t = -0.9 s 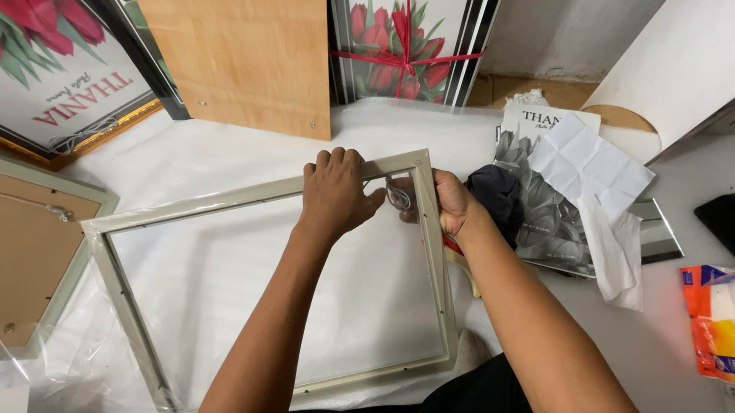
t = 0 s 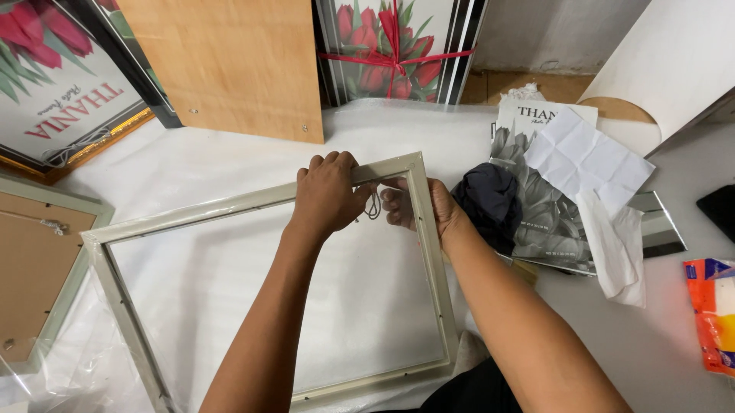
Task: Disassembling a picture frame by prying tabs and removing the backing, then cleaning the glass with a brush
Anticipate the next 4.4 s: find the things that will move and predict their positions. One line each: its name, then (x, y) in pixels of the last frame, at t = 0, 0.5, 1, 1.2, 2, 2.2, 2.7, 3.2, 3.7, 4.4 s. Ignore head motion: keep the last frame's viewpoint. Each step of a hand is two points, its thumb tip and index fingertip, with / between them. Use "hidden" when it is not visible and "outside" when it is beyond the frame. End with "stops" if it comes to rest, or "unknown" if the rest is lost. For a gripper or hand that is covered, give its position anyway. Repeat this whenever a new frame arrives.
coiled white hanging cord: (372, 204) (372, 207) (371, 211) (388, 199) (399, 197) (399, 201) (396, 195) (430, 158) (453, 154) (450, 188)
left hand: (368, 189)/(353, 176) (368, 189)/(359, 176) (370, 190)/(361, 177) (369, 189)/(361, 177) (367, 189)/(358, 178) (367, 191)/(358, 178) (365, 192)/(356, 178) (363, 192)/(355, 177) (341, 189)/(333, 176) (341, 190)/(326, 168)
right hand: (404, 181)/(384, 179) (393, 182)/(380, 184) (409, 182)/(377, 184) (409, 183)/(384, 181) (400, 178)/(392, 184) (398, 183)/(391, 187) (401, 177)/(393, 178) (447, 150)/(442, 153) (468, 135)/(468, 133) (425, 220)/(438, 217)

